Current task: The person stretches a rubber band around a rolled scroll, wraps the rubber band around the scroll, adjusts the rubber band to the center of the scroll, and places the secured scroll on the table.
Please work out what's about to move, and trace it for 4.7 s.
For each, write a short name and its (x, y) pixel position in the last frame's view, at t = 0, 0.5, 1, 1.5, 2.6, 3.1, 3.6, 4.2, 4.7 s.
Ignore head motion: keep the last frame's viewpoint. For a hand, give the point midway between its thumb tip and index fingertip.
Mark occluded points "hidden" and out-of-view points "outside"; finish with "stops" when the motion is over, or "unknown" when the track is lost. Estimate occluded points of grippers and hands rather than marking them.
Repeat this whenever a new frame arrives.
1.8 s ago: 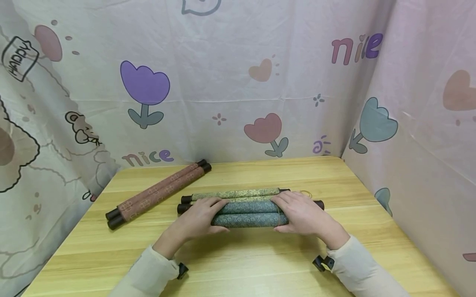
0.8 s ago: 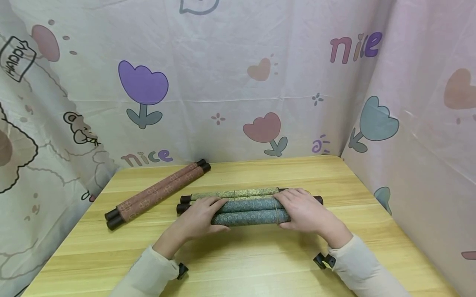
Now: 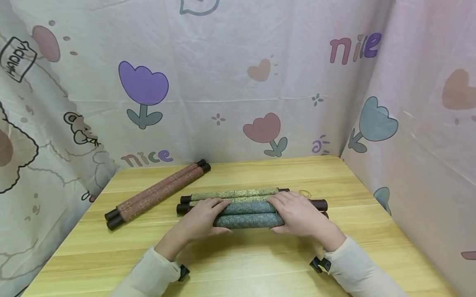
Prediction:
blue patterned scroll: (263, 214) (261, 213) (259, 211) (260, 212) (264, 216) (263, 214) (264, 215) (265, 217) (272, 219)
right hand: (265, 216) (263, 216) (268, 213) (267, 214) (261, 217) (265, 215) (264, 217) (262, 219) (256, 222)

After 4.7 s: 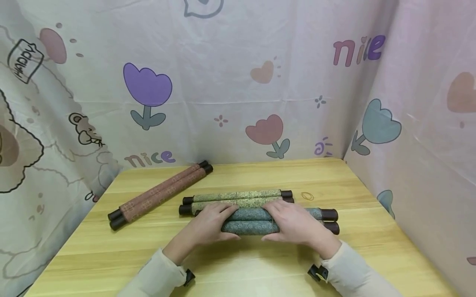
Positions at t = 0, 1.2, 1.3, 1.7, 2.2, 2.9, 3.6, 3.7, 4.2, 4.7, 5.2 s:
blue patterned scroll: (274, 221) (270, 219) (270, 219) (271, 220) (271, 219) (269, 220) (265, 213) (265, 213) (257, 212) (251, 212) (247, 216)
yellow rubber band: (272, 221) (270, 219) (270, 218) (270, 220) (268, 219) (268, 220) (265, 213) (264, 213) (257, 212) (250, 211) (247, 216)
left hand: (234, 223) (233, 223) (233, 223) (234, 224) (234, 224) (233, 223) (235, 218) (234, 218) (226, 217) (221, 218) (217, 222)
right hand: (258, 223) (261, 221) (261, 221) (260, 224) (259, 224) (259, 222) (252, 217) (254, 215) (267, 212) (280, 211) (285, 215)

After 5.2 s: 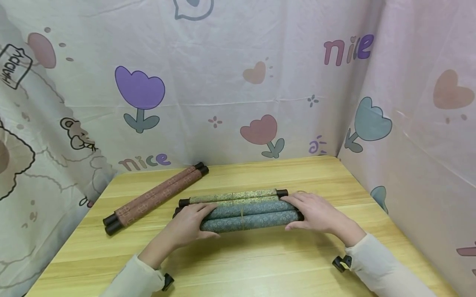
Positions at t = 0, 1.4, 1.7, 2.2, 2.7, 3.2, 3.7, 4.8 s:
blue patterned scroll: (242, 216) (235, 222) stops
yellow rubber band: (242, 216) (234, 221) stops
right hand: (280, 214) (269, 220) (266, 217) (266, 220) (275, 220) (275, 218) (276, 218) (288, 198)

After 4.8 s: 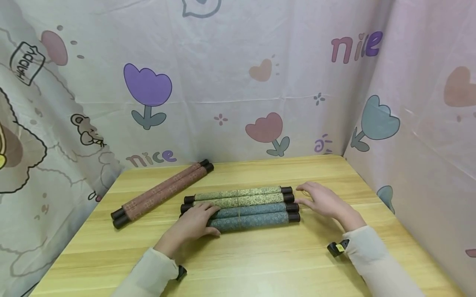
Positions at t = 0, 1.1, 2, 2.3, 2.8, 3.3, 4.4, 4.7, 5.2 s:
yellow rubber band: (307, 193) (307, 192) (307, 193) (305, 196) (298, 192) (281, 193) (255, 199) stops
left hand: (215, 222) (216, 222) (216, 222) (216, 221) (225, 208) (236, 201) (256, 200) (255, 205) (254, 206)
right hand: (293, 196) (305, 198) (308, 198) (305, 197) (296, 193) (278, 195) (258, 203) stops

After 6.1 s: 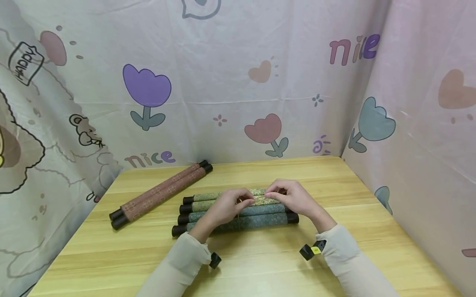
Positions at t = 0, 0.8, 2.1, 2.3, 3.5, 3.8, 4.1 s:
yellow rubber band: (260, 197) (257, 198) (263, 194) (261, 196) (275, 188) stops
left hand: (251, 204) (254, 209) (247, 208) (248, 208) (204, 185) (195, 180) (188, 180)
right hand: (263, 196) (257, 202) (270, 186) stops

